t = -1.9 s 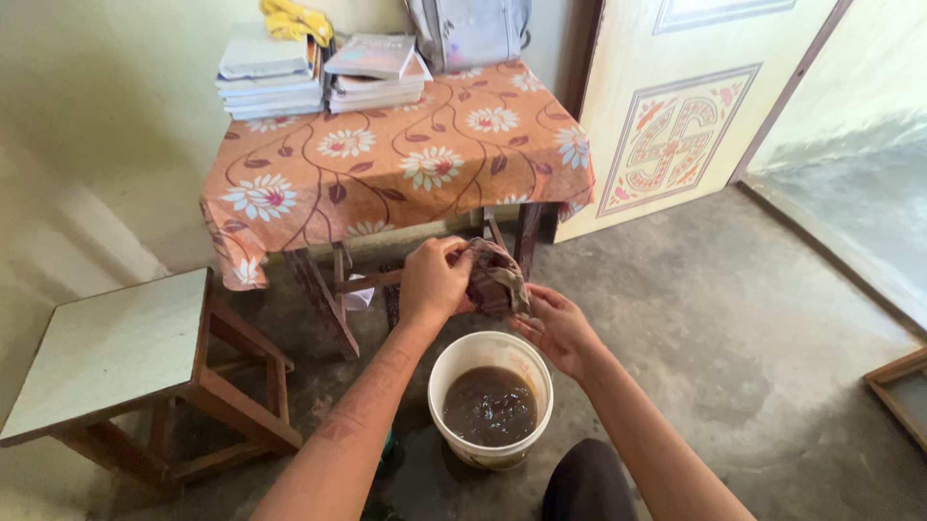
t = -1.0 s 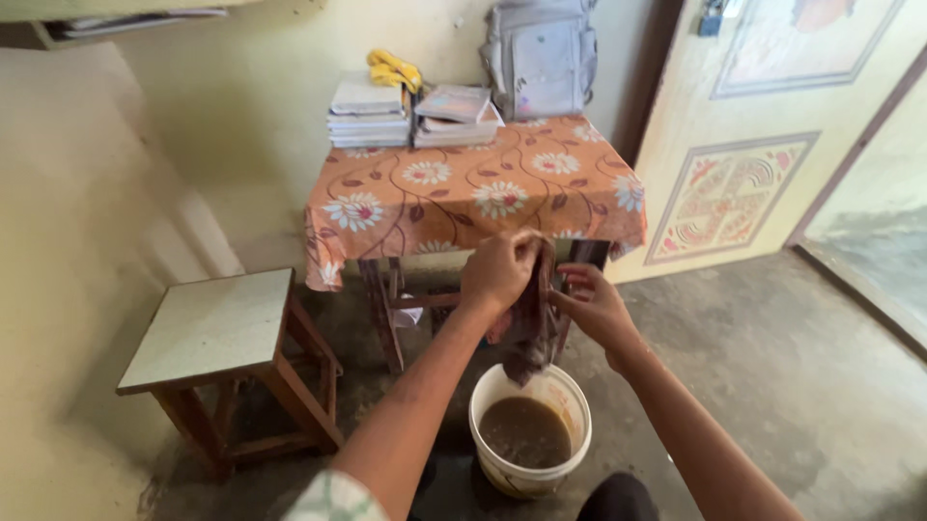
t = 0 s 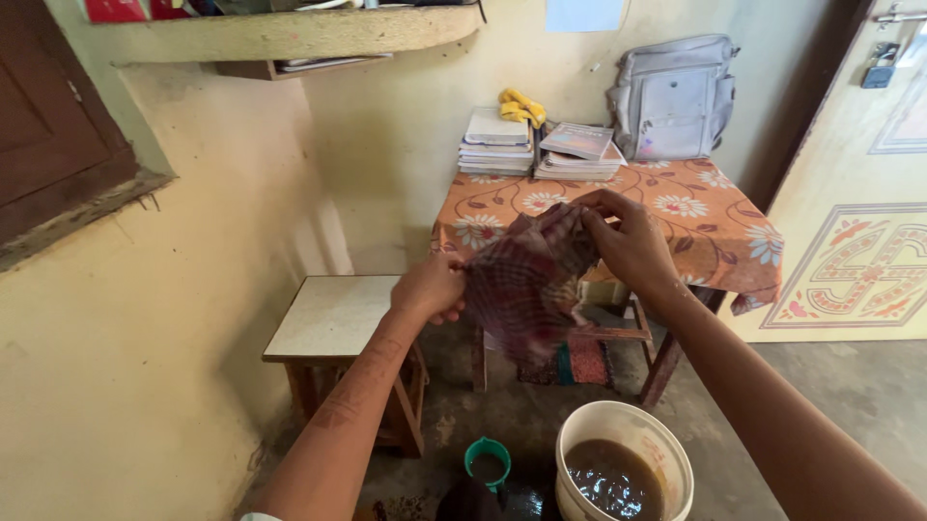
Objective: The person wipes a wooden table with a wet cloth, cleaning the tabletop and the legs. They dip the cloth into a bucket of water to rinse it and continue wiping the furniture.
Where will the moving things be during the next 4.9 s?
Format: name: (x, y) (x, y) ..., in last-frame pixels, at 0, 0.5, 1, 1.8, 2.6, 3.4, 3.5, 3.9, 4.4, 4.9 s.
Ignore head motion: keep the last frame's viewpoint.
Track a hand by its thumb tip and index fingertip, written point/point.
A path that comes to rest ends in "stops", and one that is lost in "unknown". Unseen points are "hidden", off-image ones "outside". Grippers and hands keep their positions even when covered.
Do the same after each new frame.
maroon plaid cloth: (524, 282) (379, 266) (331, 285) (266, 332) (270, 182) (534, 162) (583, 166) (649, 203) (669, 254) (677, 266)
orange floral tablecloth: (616, 220) (616, 220) (616, 220) (616, 220) (616, 220) (616, 220) (616, 220) (616, 220) (581, 222) (596, 229)
left hand: (456, 276)/(466, 280) (340, 220)/(379, 235) (228, 300)/(249, 304) (222, 301)/(240, 313) (264, 149)/(247, 149) (544, 121)/(516, 126) (591, 130)/(564, 141) (629, 175)/(628, 187) (647, 236)/(657, 241) (655, 255)/(665, 254)
right hand: (585, 212)/(579, 208) (406, 280)/(427, 246) (333, 227)/(335, 234) (306, 319)/(305, 316) (292, 185)/(300, 190) (558, 164)/(554, 170) (602, 160)/(594, 165) (699, 177)/(691, 184) (765, 237)/(776, 258) (773, 234)/(775, 239)

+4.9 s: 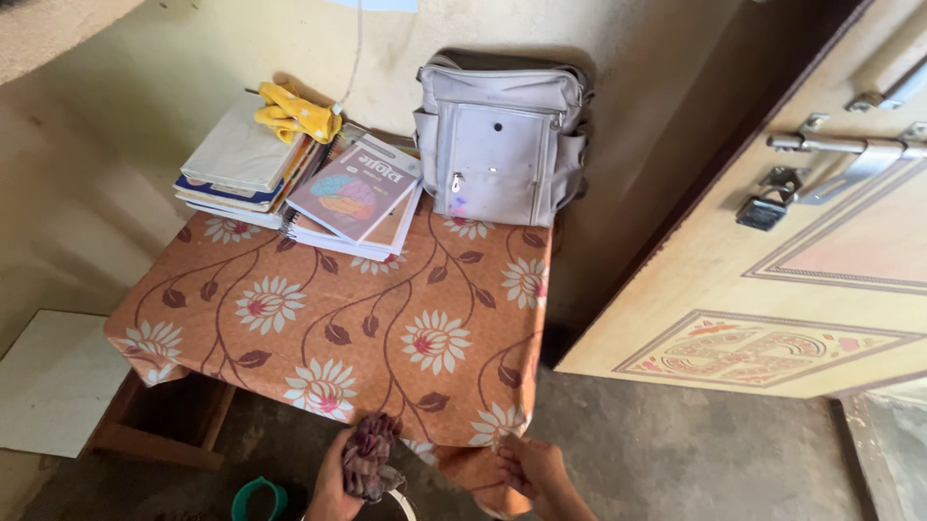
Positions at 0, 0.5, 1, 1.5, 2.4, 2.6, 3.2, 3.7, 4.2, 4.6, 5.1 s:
maroon plaid cloth: (371, 456) (263, 313) (193, 336) (125, 211) (196, 260) (333, 297) (181, 314) (209, 283) (249, 261) (183, 249) (244, 293)
orange floral tablecloth: (348, 321) (347, 286) (355, 291) (324, 260) (351, 221) stops
left hand: (352, 431)/(371, 428) (229, 278)/(253, 266) (147, 308)/(127, 325) (87, 198)/(82, 195) (238, 261)/(208, 237) (239, 266)/(213, 242) (207, 327)/(194, 316) (245, 274)/(210, 260) (269, 259)/(247, 240) (217, 243)/(200, 238) (270, 289)/(249, 268)
right hand: (509, 443)/(506, 453) (516, 244)/(510, 247) (376, 285)/(374, 252) (342, 222)/(335, 209) (345, 286)/(339, 269) (356, 284)/(346, 269) (341, 292)/(339, 275) (304, 267)/(293, 250) (300, 263)/(288, 244) (296, 264)/(287, 236) (297, 281)/(275, 267)

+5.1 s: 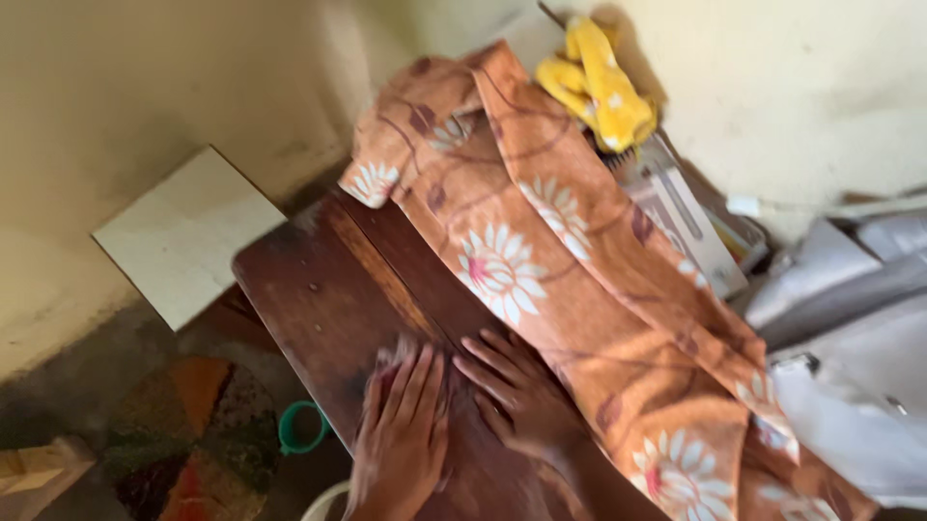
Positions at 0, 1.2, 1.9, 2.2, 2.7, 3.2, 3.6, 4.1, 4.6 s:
maroon plaid cloth: (400, 379) outside outside outside outside (611, 480) outside outside outside
orange floral tablecloth: (579, 289) (579, 289) (596, 313) (615, 326) (616, 305) (645, 333) (687, 363) (720, 415) (747, 512)
left hand: (436, 393)/(423, 340) outside outside outside/(570, 515) outside (641, 504)/(635, 436) outside outside outside
right hand: (478, 394)/(458, 357) (487, 459)/(483, 420) outside outside (784, 496)/(767, 470) outside/(820, 509) outside/(839, 505) outside/(833, 519) outside

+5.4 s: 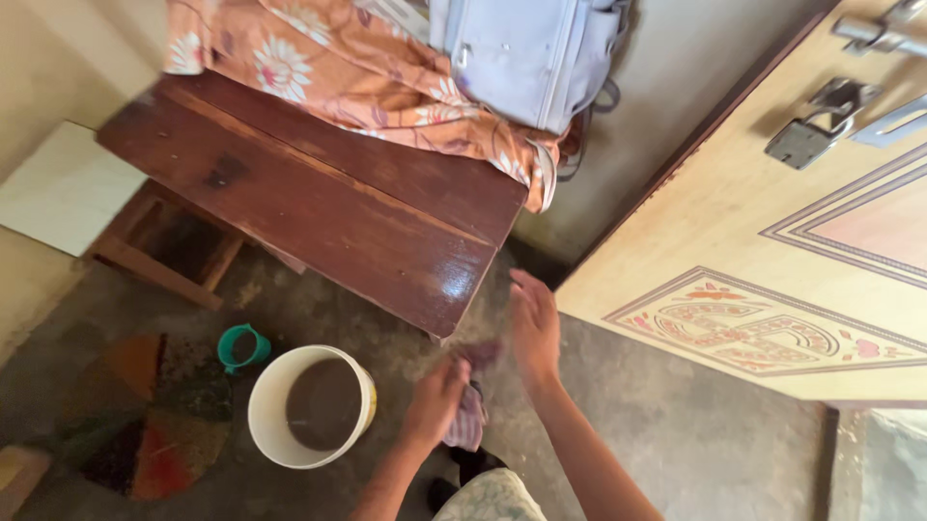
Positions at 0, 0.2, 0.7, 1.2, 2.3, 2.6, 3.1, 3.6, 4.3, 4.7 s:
maroon plaid cloth: (468, 398) (435, 380) (454, 379) (411, 272) (495, 299) (502, 245) (500, 250) (498, 237) (444, 354) (234, 322)
left hand: (464, 368)/(472, 367) (405, 358)/(427, 367) (423, 358)/(426, 331) (369, 189)/(393, 179) (490, 203)/(498, 183) (489, 205)/(496, 184) (484, 209)/(491, 187) (482, 207)/(490, 185) (418, 256)/(426, 257) (207, 295)/(245, 281)
right hand: (516, 290)/(515, 273) (511, 339)/(502, 320) (515, 322)/(516, 332) (441, 277)/(418, 235) (511, 299)/(517, 281) (492, 247)/(518, 235) (498, 246)/(502, 252) (510, 217)/(516, 230) (450, 315)/(468, 315) (193, 281)/(230, 274)

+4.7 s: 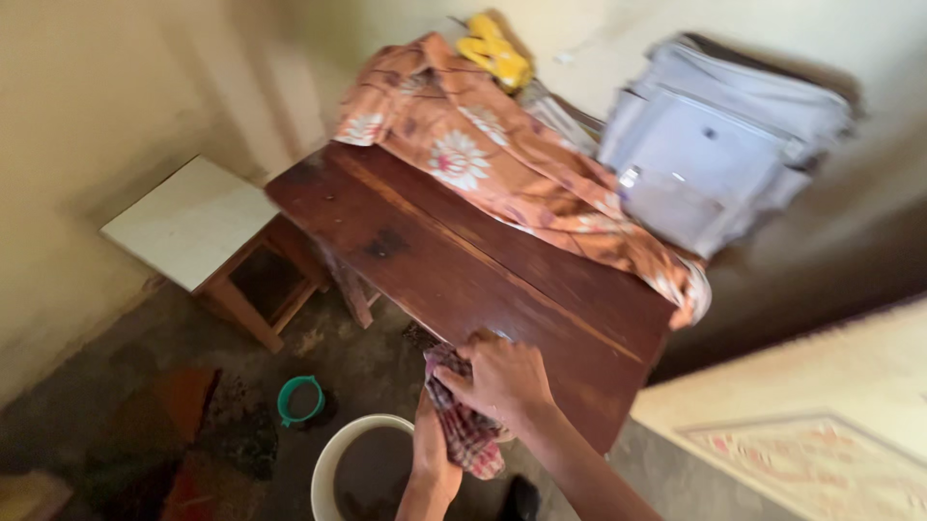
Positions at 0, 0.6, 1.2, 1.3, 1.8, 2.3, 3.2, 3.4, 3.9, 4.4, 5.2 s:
maroon plaid cloth: (463, 412) (381, 272) (341, 248) (369, 275) (550, 422) (393, 290) (274, 162) (269, 182) (277, 168) (292, 138) (359, 199)
left hand: (432, 378)/(460, 368) (387, 255)/(376, 273) (349, 232)/(340, 254) (381, 260)/(363, 278) (562, 407)/(542, 418) (404, 270)/(382, 288) (283, 149)/(272, 161) (300, 140)/(297, 152) (302, 148)/(294, 158) (329, 131)/(315, 112) (397, 209)/(382, 182)
right hand: (448, 371)/(467, 365) (403, 236)/(387, 219) (401, 244)/(384, 226) (400, 241)/(384, 227) (474, 325)/(463, 321) (468, 298)/(464, 300) (349, 164)/(360, 146) (348, 167)/(366, 151) (351, 163)/(366, 146) (346, 156)/(357, 137) (421, 197)/(415, 186)

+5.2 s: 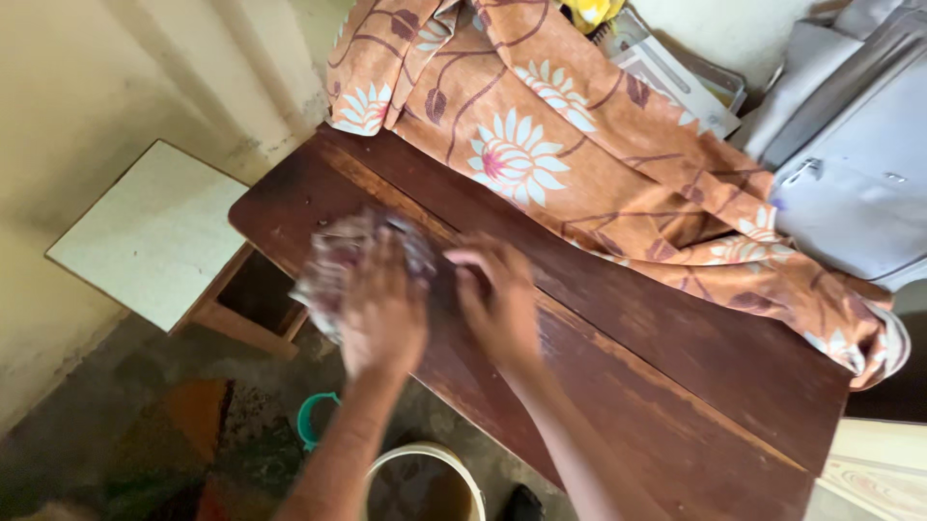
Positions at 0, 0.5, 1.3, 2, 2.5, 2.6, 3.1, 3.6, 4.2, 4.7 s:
maroon plaid cloth: (359, 269) (518, 459) (419, 313) (424, 321) (421, 316) (418, 317) (460, 445) outside (293, 484) (419, 514)
left hand: (421, 279)/(394, 236) (559, 496)/(552, 470) (440, 330)/(404, 276) (440, 332)/(412, 284) (439, 333)/(409, 281) (434, 336)/(406, 287) (451, 464)/(443, 427) outside (297, 449)/(283, 453) (377, 506)/(377, 487)
right hand: (464, 274)/(452, 256) (588, 409)/(594, 378) (543, 412)/(562, 386) (541, 416)/(558, 388) (532, 417)/(549, 389) (530, 416)/(546, 388) (510, 458)/(521, 425) outside (328, 471)/(315, 465) outside/(429, 503)

